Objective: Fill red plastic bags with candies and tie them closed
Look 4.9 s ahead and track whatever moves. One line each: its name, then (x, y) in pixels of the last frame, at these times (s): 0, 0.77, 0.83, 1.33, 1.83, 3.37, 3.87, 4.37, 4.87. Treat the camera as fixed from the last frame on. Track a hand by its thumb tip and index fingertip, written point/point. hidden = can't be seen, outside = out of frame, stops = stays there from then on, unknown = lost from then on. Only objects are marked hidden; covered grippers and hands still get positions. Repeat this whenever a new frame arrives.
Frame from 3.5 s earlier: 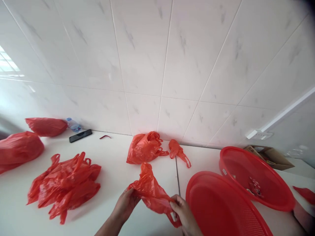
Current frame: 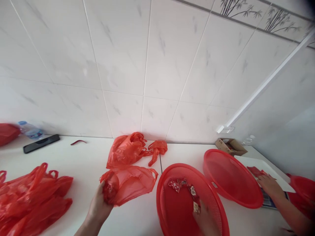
red plastic bag: (128, 184) (133, 186) (133, 186) (134, 187) (133, 189) (136, 189) (136, 190) (135, 191) (132, 192)
handful of red and white wrapped candies: hidden (182, 186) (181, 187) (177, 196) (175, 196) (135, 184) stops
small wrapped candy: hidden hidden hidden (178, 182) (178, 182) (178, 182) (177, 190) (176, 199) (142, 187)
left hand: (111, 182)/(112, 180) (118, 189)/(120, 185) (118, 190)/(120, 186) (118, 191)/(119, 190) (117, 193)/(118, 193) (123, 194)/(124, 191) (120, 198)/(122, 193) (122, 205)/(120, 199) (120, 205)/(117, 199)

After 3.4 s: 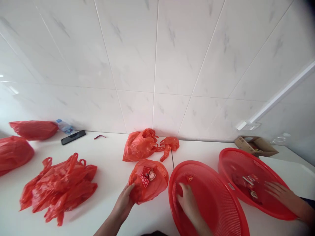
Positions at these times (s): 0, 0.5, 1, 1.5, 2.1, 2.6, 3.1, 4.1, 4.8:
red plastic bag: (148, 181) (148, 182) (148, 182) (145, 183) (143, 176) (146, 182) (145, 182) (146, 205) (149, 203)
small wrapped candy: (190, 178) (189, 186) (188, 195) (154, 179) hidden hidden hidden hidden hidden
left hand: (136, 183)/(138, 181) (135, 187)/(136, 183) (136, 194)/(134, 188) (134, 193)/(132, 188) (128, 178)/(125, 174) (117, 169)/(116, 164) (120, 180)/(120, 182) (147, 184)/(149, 176) (144, 184)/(145, 186)

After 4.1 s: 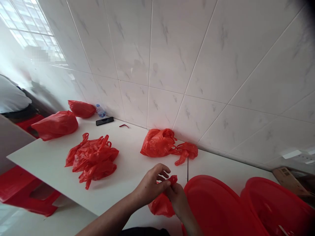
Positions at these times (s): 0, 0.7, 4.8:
red plastic bag: (163, 202) (164, 202) (121, 146)
red plastic bag: (187, 151) (187, 151) (161, 193)
left hand: (167, 183)/(170, 176) (161, 181)/(161, 184) (143, 177)/(146, 179)
right hand: (165, 181)/(165, 193) (172, 187)/(163, 187) (190, 210)/(186, 209)

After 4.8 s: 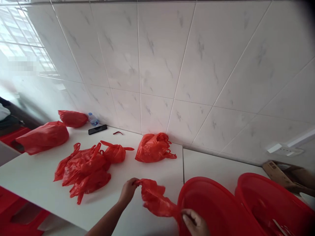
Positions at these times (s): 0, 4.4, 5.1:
red plastic bag: (157, 199) (150, 192) (151, 172)
round red plastic basket: (278, 206) (209, 178) (218, 225)
handful of red wrapped candies: hidden (205, 181) (209, 220)
left hand: (138, 185)/(141, 186) (137, 176)/(138, 172) (135, 163)/(137, 161)
right hand: (186, 213)/(182, 212) (198, 200)/(198, 198) outside

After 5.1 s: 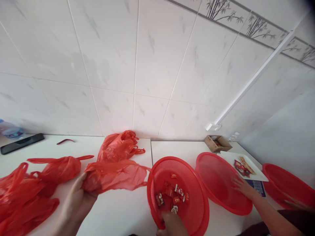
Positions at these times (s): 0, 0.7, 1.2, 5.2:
red plastic bag: (114, 177) (127, 177) (129, 173) (116, 186)
round red plastic basket: (178, 197) (148, 189) stops
handful of red wrapped candies: (173, 196) (168, 194) (167, 187) (114, 189)
left hand: (91, 174)/(93, 171) (107, 190)/(107, 188) (114, 181)/(114, 183) (103, 185)/(108, 185)
right hand: (161, 234)/(161, 225) (165, 194)/(167, 185) (165, 185)/(165, 177) unknown

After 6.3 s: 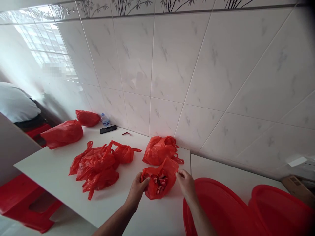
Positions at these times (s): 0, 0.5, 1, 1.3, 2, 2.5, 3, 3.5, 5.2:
red plastic bag: (160, 180) (165, 190) (164, 193) (166, 213) (169, 204) (169, 208) (166, 201) (159, 195) (145, 181)
handful of red wrapped candies: (159, 183) (161, 187) (162, 192) hidden hidden hidden hidden hidden hidden
right hand: (176, 173)/(177, 179) (187, 175)/(187, 181) (190, 178)/(188, 183) (164, 192)/(164, 197) (175, 186)/(166, 185) (173, 197)/(170, 187) (172, 191)/(166, 180) (186, 190)/(181, 189) (167, 220)/(166, 200)

